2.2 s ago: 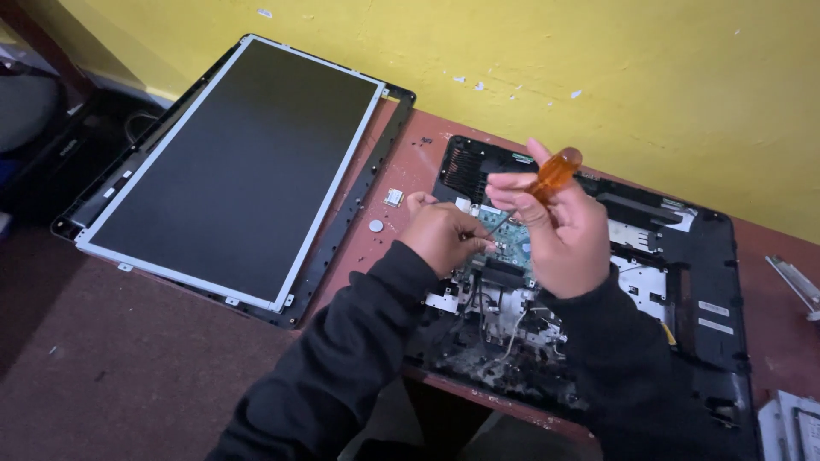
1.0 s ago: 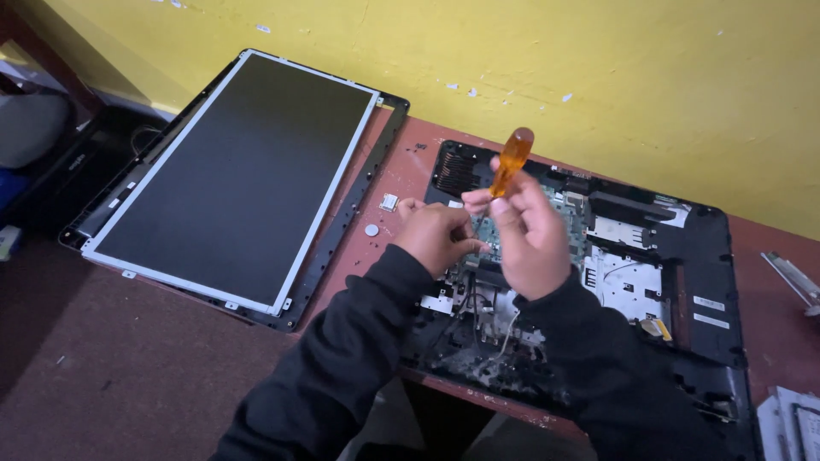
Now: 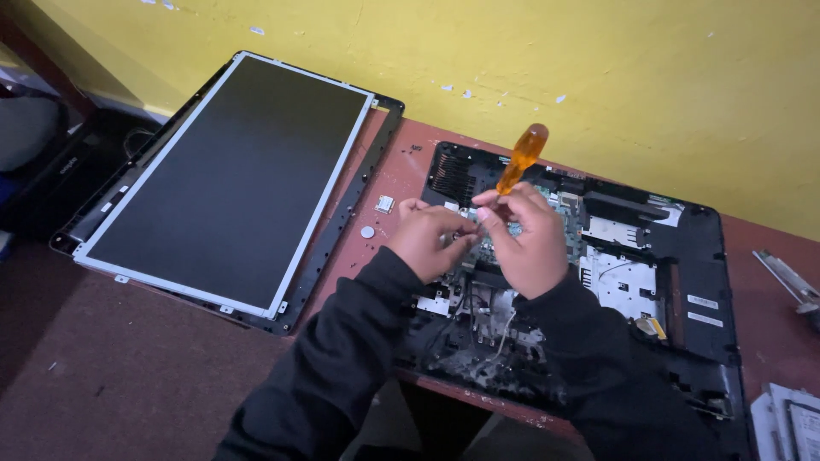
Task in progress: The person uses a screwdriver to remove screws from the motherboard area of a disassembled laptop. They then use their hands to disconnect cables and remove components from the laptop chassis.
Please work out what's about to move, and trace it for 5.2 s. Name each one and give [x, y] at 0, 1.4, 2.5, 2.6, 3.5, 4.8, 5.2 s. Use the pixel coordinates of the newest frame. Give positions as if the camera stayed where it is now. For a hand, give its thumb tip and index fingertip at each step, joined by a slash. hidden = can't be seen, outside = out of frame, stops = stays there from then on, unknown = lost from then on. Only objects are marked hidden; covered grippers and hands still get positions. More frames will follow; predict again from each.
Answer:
orange-handled screwdriver: [507, 182] [508, 179] [556, 168] [557, 169] [565, 166] [587, 163] [635, 186]
left hand: [478, 241]/[476, 236] [471, 237]/[477, 231] [462, 243]/[463, 234] [463, 239]/[463, 234] [317, 309]/[320, 305] [348, 305]/[348, 294] [398, 337]/[397, 276]
right hand: [484, 207]/[477, 200] [484, 208]/[472, 197] [509, 194]/[506, 177] [510, 193]/[506, 177] [514, 195]/[513, 181] [545, 178]/[535, 175] [595, 191]/[577, 197]

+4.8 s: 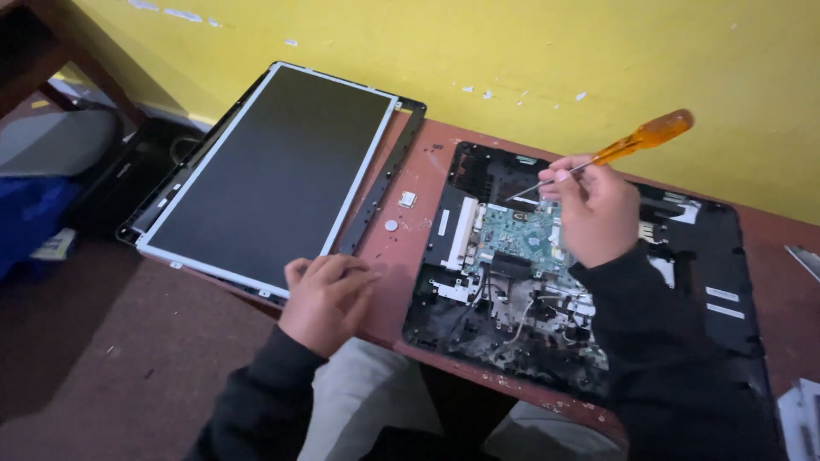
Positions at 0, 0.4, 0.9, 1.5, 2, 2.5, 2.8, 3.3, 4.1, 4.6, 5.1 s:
orange-handled screwdriver: [605, 155] [653, 178] [724, 161] [692, 128] [656, 114] [641, 124] [640, 126] [609, 118] [594, 102] [615, 96] [612, 89]
left hand: [373, 293]/[373, 283] [421, 323]/[420, 265] [421, 322]/[429, 272] [425, 322]/[432, 271] [560, 132]/[562, 119] [551, 166]/[542, 180] [552, 167]/[545, 181] [571, 176]/[571, 171] [570, 179]/[560, 177] [570, 181]/[560, 176] [574, 177]/[569, 173]
right hand: [563, 171]/[553, 169] [613, 183]/[595, 190] [677, 164]/[658, 170] [646, 145]/[667, 139] [608, 134]/[627, 125] [609, 139]/[624, 131] [608, 141]/[621, 133] [582, 140]/[590, 132] [587, 105]/[601, 54] [593, 91]/[626, 53] [603, 82]/[613, 53]

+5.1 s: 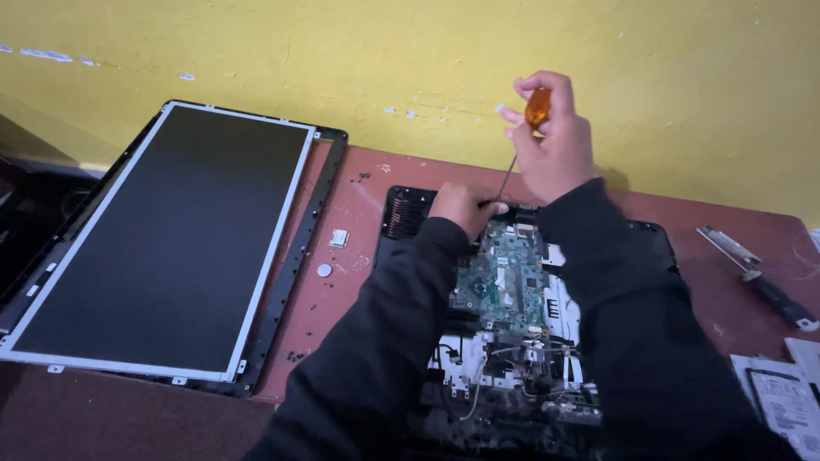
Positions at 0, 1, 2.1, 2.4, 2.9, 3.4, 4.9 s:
orange-handled screwdriver: [529, 129] [530, 129] [543, 143] [540, 139] [531, 133] stops
left hand: [507, 206]/[503, 201] [510, 198]/[490, 205] [510, 199]/[505, 193] [504, 201]/[499, 198] [503, 196]/[495, 195] [504, 198]/[484, 206] [507, 203]/[497, 209]
right hand: [519, 121]/[524, 93] [525, 126]/[522, 93] [516, 149]/[534, 129] [522, 143]/[536, 116] [524, 142]/[518, 129] [517, 132]/[585, 70] [517, 118]/[532, 84]

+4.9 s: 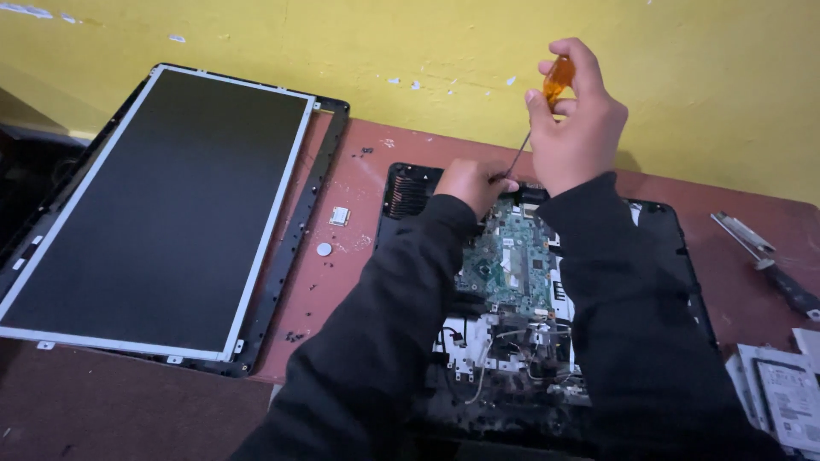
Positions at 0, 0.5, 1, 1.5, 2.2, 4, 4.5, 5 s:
orange-handled screwdriver: [545, 102] [541, 112] [544, 105] [544, 112] [522, 102] hidden [514, 109] [525, 116]
left hand: [514, 183]/[503, 189] [513, 179]/[511, 180] [510, 178]/[508, 182] [511, 175]/[484, 182] [504, 182]/[507, 177] [511, 183]/[486, 181] [505, 178]/[485, 180] [508, 178]/[498, 183]
right hand: [533, 89]/[552, 50] [545, 95]/[551, 37] [530, 82]/[543, 44] [530, 85]/[546, 48] [518, 68]/[516, 44] unknown

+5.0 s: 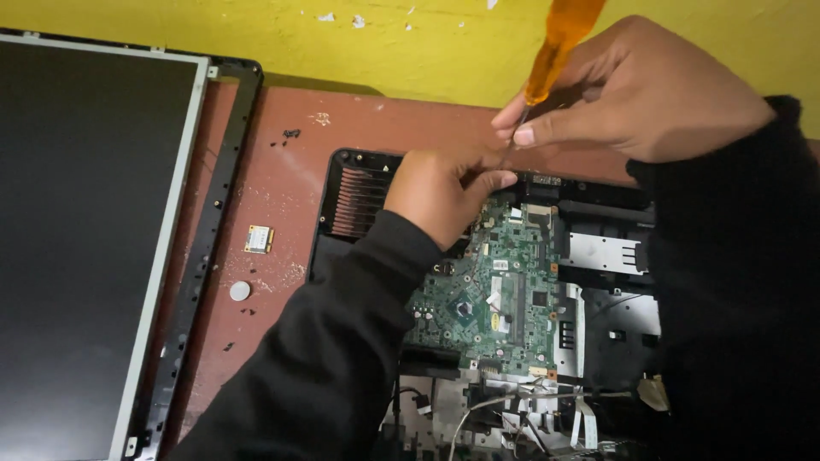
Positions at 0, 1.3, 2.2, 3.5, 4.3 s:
orange-handled screwdriver: [537, 90] [559, 48] hidden [640, 186] [594, 183]
left hand: [509, 176]/[495, 182] [501, 204]/[493, 182] [239, 382]/[234, 390] [220, 410]/[223, 390] [217, 410]/[205, 391]
right hand: [515, 137]/[497, 124] [531, 113]/[514, 104] unknown

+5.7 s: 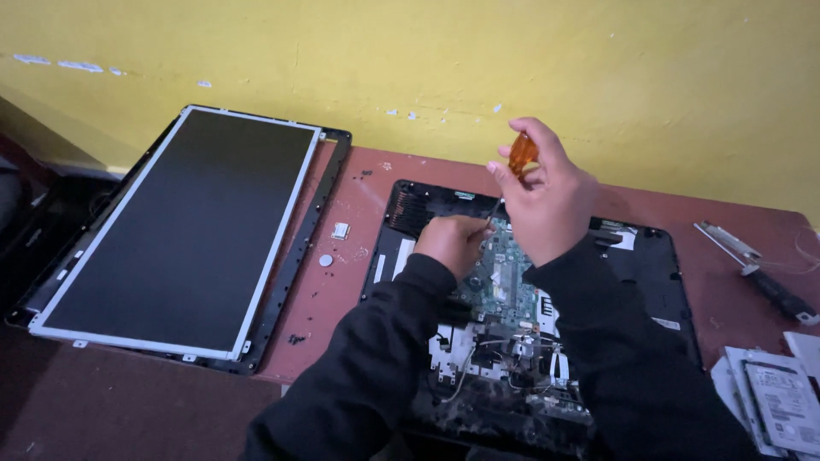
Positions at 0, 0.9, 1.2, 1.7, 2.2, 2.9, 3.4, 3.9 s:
orange-handled screwdriver: [512, 173] [506, 177] [520, 168] [525, 175] [515, 178] [541, 169] [600, 147] [646, 336]
left hand: [489, 232]/[490, 224] [489, 239]/[481, 231] [486, 232]/[491, 224] [495, 240]/[493, 222] [494, 245]/[487, 237] [482, 249]/[480, 239] [398, 240]/[395, 242] [292, 347]/[293, 345]
right hand: [491, 166]/[517, 121] [488, 210]/[494, 190] [503, 207]/[500, 176] [501, 207]/[503, 186] [497, 212]/[495, 201] [510, 201]/[510, 194] [547, 177]/[555, 172] [607, 313]/[595, 319]

